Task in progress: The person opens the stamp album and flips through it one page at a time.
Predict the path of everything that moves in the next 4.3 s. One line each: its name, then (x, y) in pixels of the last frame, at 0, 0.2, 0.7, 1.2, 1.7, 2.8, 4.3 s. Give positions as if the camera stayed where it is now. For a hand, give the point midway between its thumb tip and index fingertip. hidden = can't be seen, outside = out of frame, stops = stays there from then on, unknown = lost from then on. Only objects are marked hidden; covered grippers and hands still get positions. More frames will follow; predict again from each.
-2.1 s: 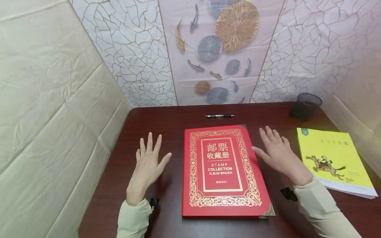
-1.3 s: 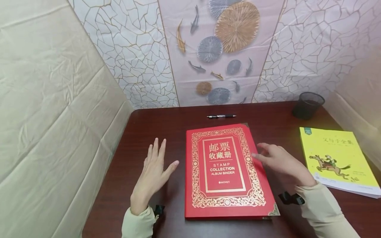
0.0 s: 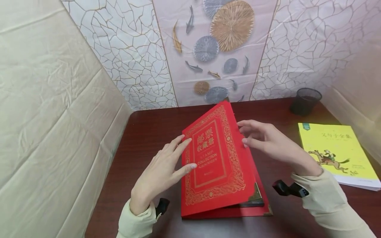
red stamp album cover: (213, 159) (209, 157) (199, 146) (192, 144) (185, 148) (161, 160) (141, 169)
black album page with white and orange stamps: (253, 204) (253, 204) (253, 204) (253, 204) (253, 204) (253, 204) (226, 171)
left hand: (197, 153) (204, 157) (218, 178) (218, 184) (204, 181) (160, 170) (111, 179)
right hand: (241, 135) (235, 133) (219, 134) (211, 138) (216, 132) (233, 141) (235, 148)

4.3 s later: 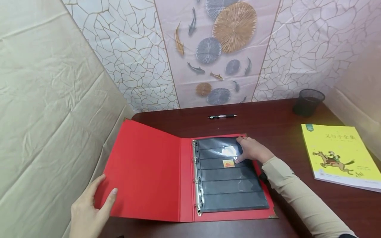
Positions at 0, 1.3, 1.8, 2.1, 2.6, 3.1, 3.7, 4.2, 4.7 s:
red stamp album cover: hidden (149, 187) (138, 194) stops
black album page with white and orange stamps: (230, 173) (231, 177) (233, 181) (231, 182) (230, 181) (216, 190) hidden hidden (202, 209)
left hand: (115, 181) (126, 197) (129, 200) (129, 200) (130, 196) (124, 188) (150, 170) (169, 164) (192, 167)
right hand: (238, 149) (238, 146) (247, 146) (251, 153) (250, 152) (243, 147) (230, 141) (219, 140) (205, 141)

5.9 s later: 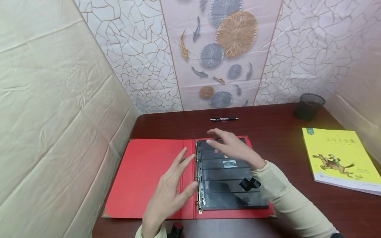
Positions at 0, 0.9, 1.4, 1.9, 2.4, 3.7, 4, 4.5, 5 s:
black album page with white and orange stamps: (196, 165) (185, 160) (176, 163) (171, 168) (170, 171) (172, 174) stops
black album page with orange and gray-blue stamps: (230, 174) (230, 174) (230, 174) (230, 174) (230, 169) (223, 165) (223, 161) (206, 136) hidden
left hand: (200, 167) (189, 171) (171, 167) (160, 171) (153, 175) (156, 194) (156, 196) (155, 192) (155, 184)
right hand: (211, 138) (237, 146) (239, 148) (238, 149) (239, 151) (250, 149) (252, 153) (249, 146) (245, 141)

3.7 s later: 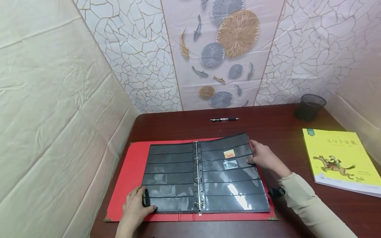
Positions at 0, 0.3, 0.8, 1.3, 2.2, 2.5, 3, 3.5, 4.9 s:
black album page with orange and gray-blue stamps: (230, 174) (231, 173) (229, 167) (226, 165) (218, 162) (214, 162) (204, 168) (191, 165) (183, 162)
left hand: (155, 196) (156, 197) (155, 193) (154, 185) (171, 163) (179, 156) (188, 154) (190, 157) (177, 165)
right hand: (251, 150) (252, 155) (250, 147) (246, 143) (229, 133) (220, 131) (201, 131) (186, 136) (237, 147)

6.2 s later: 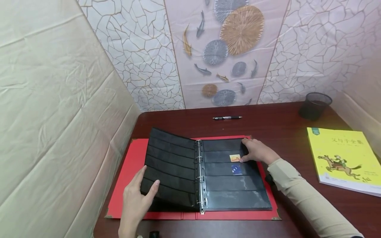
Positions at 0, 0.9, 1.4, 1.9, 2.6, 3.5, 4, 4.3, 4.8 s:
black album page with orange and dark blue stamps: (233, 174) (233, 174) (235, 173) (233, 173) (229, 172) (229, 171) (224, 168) (220, 165) (213, 164)
left hand: (157, 172) (153, 182) (155, 186) (158, 190) (158, 194) (159, 190) (160, 186) (162, 183) (170, 175)
right hand: (243, 151) (243, 151) (243, 151) (243, 149) (252, 145) (257, 152) (251, 145) (249, 142) (242, 137)

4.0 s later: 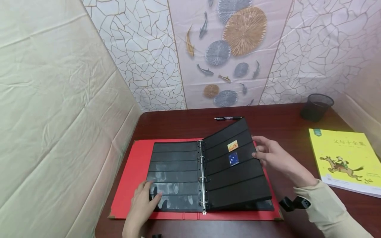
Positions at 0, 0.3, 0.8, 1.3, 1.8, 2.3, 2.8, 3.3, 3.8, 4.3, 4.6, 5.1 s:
black album page with orange and dark blue stamps: (233, 166) (232, 164) (229, 161) (224, 160) (217, 162) (208, 165) (195, 163) (190, 159) (188, 161) (180, 165) (176, 167) (173, 171)
left hand: (162, 186) (164, 183) (172, 175) (179, 165) (187, 156) (195, 149) (195, 149) (191, 151) (182, 159) (165, 161) (160, 165) (157, 169)
right hand: (253, 145) (251, 142) (244, 138) (236, 133) (220, 132) (205, 131) (190, 133) (206, 129) (229, 136) (243, 144) (244, 147) (245, 151)

